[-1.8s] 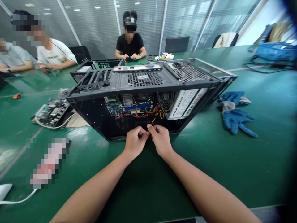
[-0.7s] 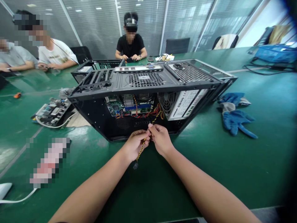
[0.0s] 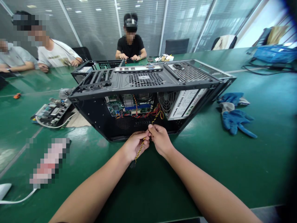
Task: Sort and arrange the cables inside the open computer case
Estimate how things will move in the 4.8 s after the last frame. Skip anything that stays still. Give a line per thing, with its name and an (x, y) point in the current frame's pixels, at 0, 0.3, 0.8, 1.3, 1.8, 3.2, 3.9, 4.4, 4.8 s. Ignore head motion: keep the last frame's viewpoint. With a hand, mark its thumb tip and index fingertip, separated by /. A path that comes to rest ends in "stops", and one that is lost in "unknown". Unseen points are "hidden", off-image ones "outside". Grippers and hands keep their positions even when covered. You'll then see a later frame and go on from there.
left hand: (150, 133)/(149, 135) (151, 133)/(149, 136) (150, 132)/(149, 135) (151, 134)/(149, 136) (148, 134)/(149, 137) (144, 129)/(144, 133) (147, 130)/(146, 134) (146, 128)/(145, 131) (146, 128)/(145, 134)

